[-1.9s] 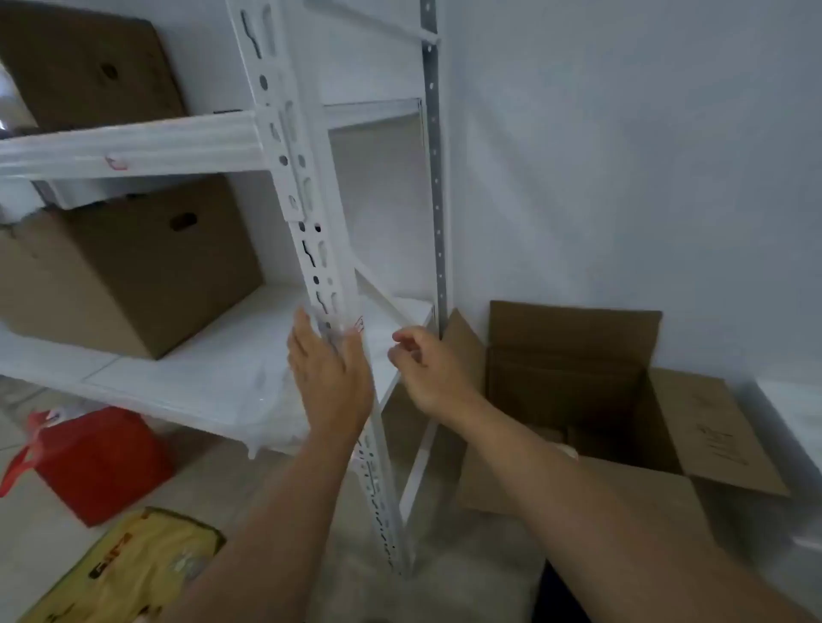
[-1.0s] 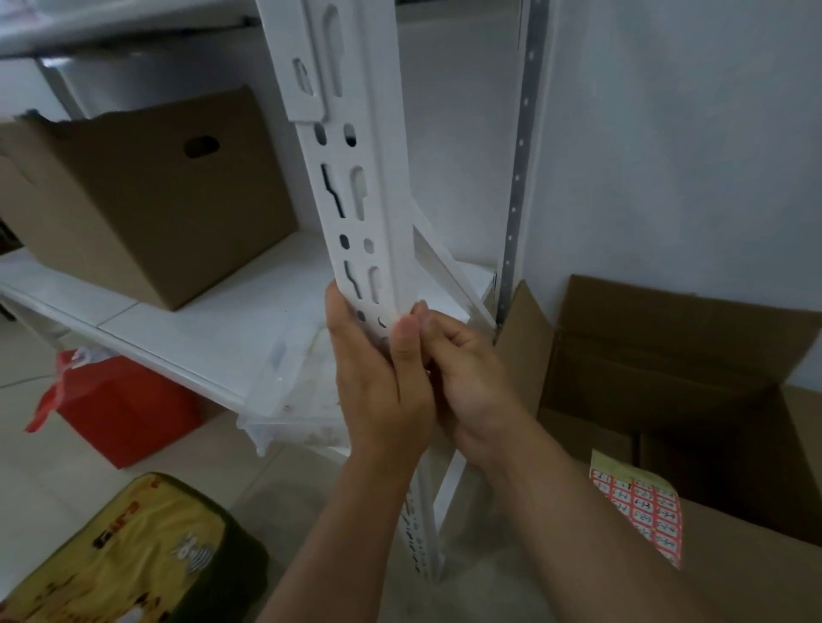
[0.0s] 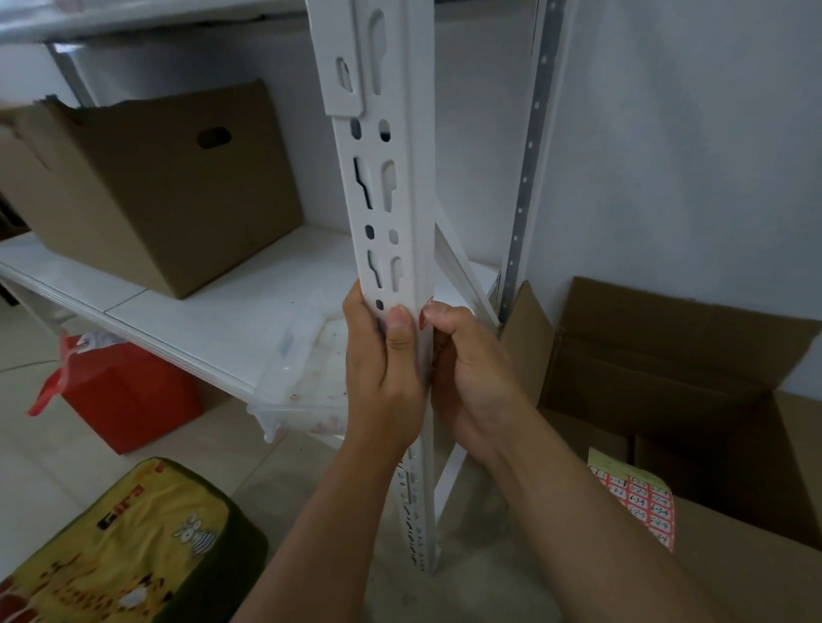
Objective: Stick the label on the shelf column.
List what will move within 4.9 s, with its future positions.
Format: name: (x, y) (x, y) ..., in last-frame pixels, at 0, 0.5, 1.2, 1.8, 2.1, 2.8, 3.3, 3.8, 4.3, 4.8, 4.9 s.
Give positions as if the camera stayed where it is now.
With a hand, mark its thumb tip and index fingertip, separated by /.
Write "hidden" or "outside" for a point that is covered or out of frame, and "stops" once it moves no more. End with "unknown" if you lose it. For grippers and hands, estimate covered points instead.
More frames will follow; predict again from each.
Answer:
left hand: (402, 307)/(392, 285) (403, 307)/(395, 290) (403, 309)/(394, 288) (402, 307)/(402, 297) (402, 307)/(399, 290) (390, 309)/(394, 287) (390, 309)/(395, 287) (384, 305)/(391, 286) (382, 304)/(393, 294) (391, 307)/(387, 287) (412, 314)/(376, 279)
right hand: (421, 308)/(386, 309) (420, 311)/(383, 307) (418, 311)/(386, 311) (405, 334)/(386, 329) (423, 311)/(381, 299) (396, 338)/(379, 310) (420, 317)/(379, 295) (409, 332)/(433, 307) (419, 319)/(424, 317) (424, 333)/(427, 330) (429, 328)/(433, 329)

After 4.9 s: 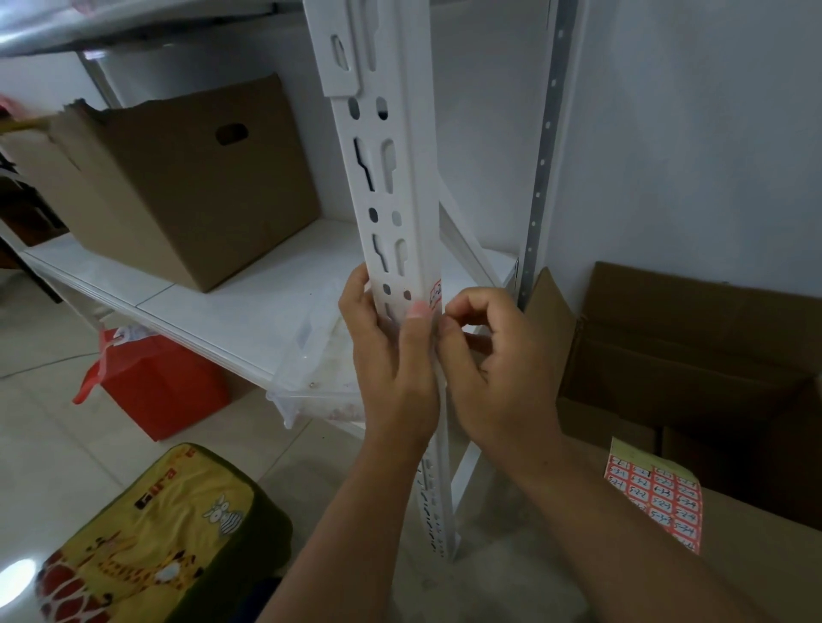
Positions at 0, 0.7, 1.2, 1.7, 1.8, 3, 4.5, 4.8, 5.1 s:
left hand: (418, 298)/(384, 264) (412, 306)/(419, 328) (426, 313)/(432, 311) (445, 320)/(433, 332) (426, 319)/(424, 331) (357, 357)/(353, 361) (386, 288)/(408, 299) stops
right hand: (435, 312)/(439, 312) (467, 322)/(456, 304) (456, 318)/(443, 308) (466, 325)/(450, 321) (463, 324)/(449, 318) (437, 315)/(406, 330) (436, 305)/(434, 292) (433, 304)/(427, 317) (430, 308)/(418, 319)

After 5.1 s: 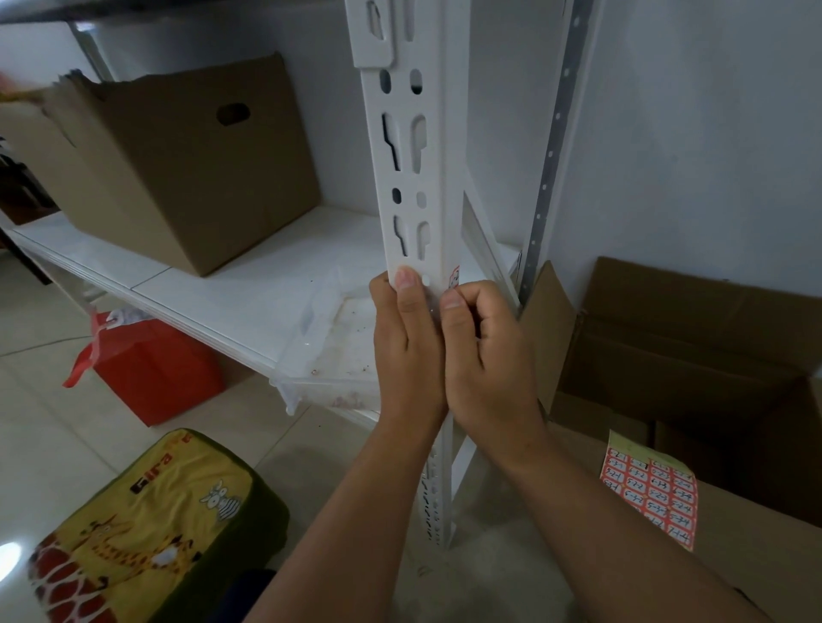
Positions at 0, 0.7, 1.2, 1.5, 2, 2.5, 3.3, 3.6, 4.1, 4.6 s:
left hand: (405, 276)/(426, 287) (403, 271)/(424, 283) (400, 272)/(426, 291) (401, 270)/(429, 293) (399, 270)/(427, 291) (397, 276)/(428, 297) (443, 290)/(452, 302) (367, 279)/(409, 328) (357, 287)/(358, 339) (353, 344)/(351, 300)
right hand: (449, 293)/(435, 305) (454, 288)/(436, 310) (453, 293)/(436, 317) (454, 290)/(440, 319) (453, 291)/(439, 321) (453, 306)/(436, 330) (458, 307)/(446, 330) (467, 299)/(450, 330) (471, 290)/(458, 303) (460, 289)/(444, 302)

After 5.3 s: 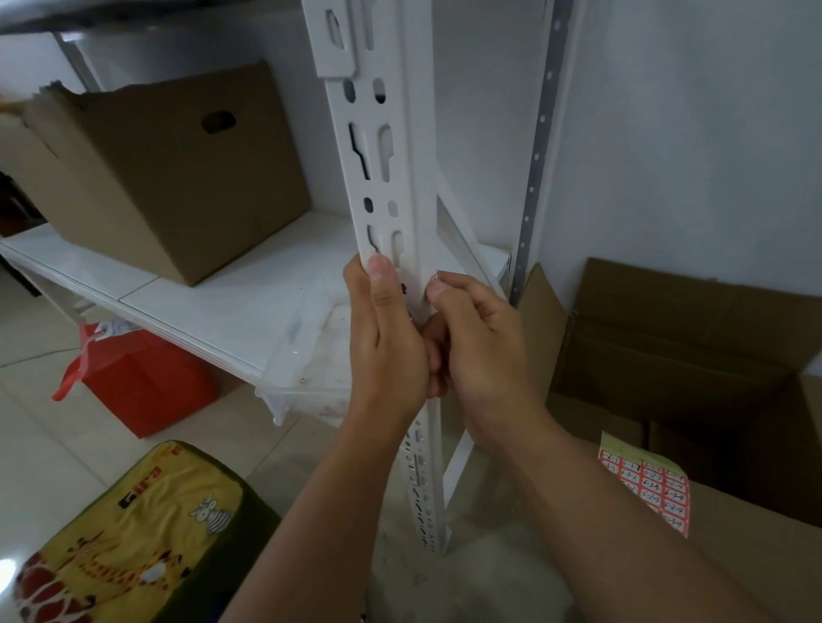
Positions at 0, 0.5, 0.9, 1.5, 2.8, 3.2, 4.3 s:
left hand: (380, 258)/(407, 273) (382, 263)/(405, 272) (379, 263)/(407, 274) (379, 266)/(401, 276) (382, 267)/(402, 274) (379, 269)/(399, 275) (382, 275)/(407, 282)
right hand: (432, 282)/(411, 295) (436, 266)/(419, 285) (433, 273)/(412, 280) (435, 273)/(418, 289) (434, 276)/(418, 291) (432, 278)/(422, 289) (437, 283)/(435, 275)

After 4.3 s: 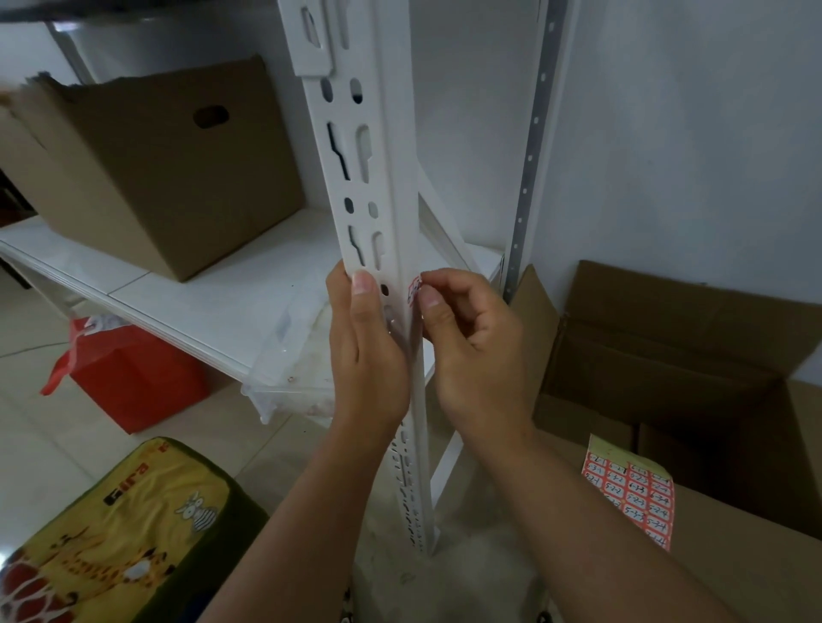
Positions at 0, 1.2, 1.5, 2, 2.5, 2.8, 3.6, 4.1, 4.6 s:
left hand: (363, 275)/(390, 283) (394, 291)/(350, 258) (462, 310)/(446, 281) (395, 293)/(423, 312) (296, 309)/(302, 330) (328, 322)/(294, 304) (338, 281)/(399, 284) (365, 287)/(375, 274) (364, 287)/(372, 262)
right hand: (419, 284)/(415, 276) (452, 286)/(445, 290) (455, 294)/(452, 303) (440, 306)/(435, 319) (421, 276)/(396, 306) (425, 268)/(410, 306) (424, 281)/(393, 309) (421, 283)/(415, 310) (424, 285)/(396, 283)

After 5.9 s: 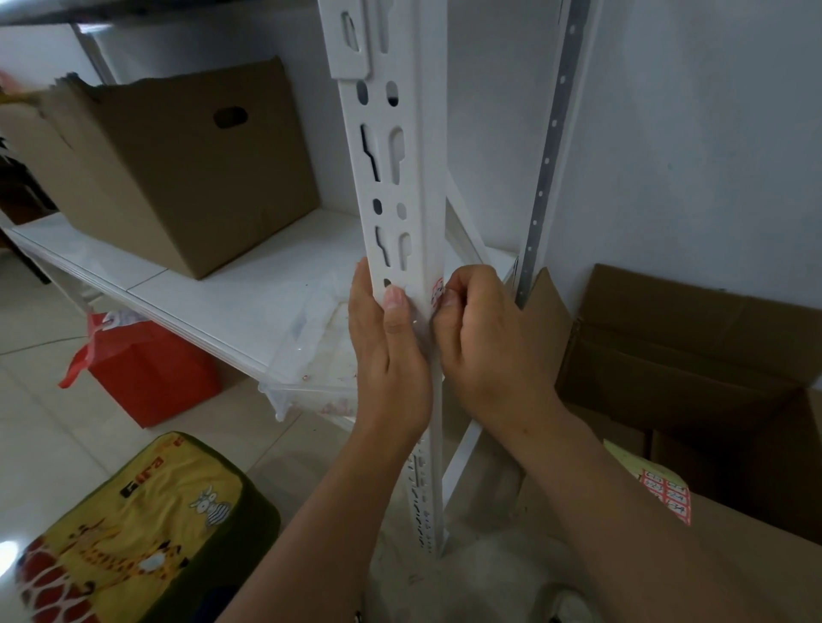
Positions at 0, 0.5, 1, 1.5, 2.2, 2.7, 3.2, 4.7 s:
left hand: (393, 285)/(381, 251) (417, 310)/(358, 266) (426, 326)/(404, 289) (466, 329)/(471, 306) (382, 318)/(407, 363) (324, 309)/(339, 347) (343, 340)/(346, 368) (397, 283)/(416, 285)
right hand: (432, 294)/(439, 295) (446, 290)/(442, 283) (457, 304)/(453, 309) (484, 325)/(462, 327) (476, 303)/(460, 339) (478, 309)/(458, 334) (461, 310)/(445, 343) (447, 303)/(454, 278)

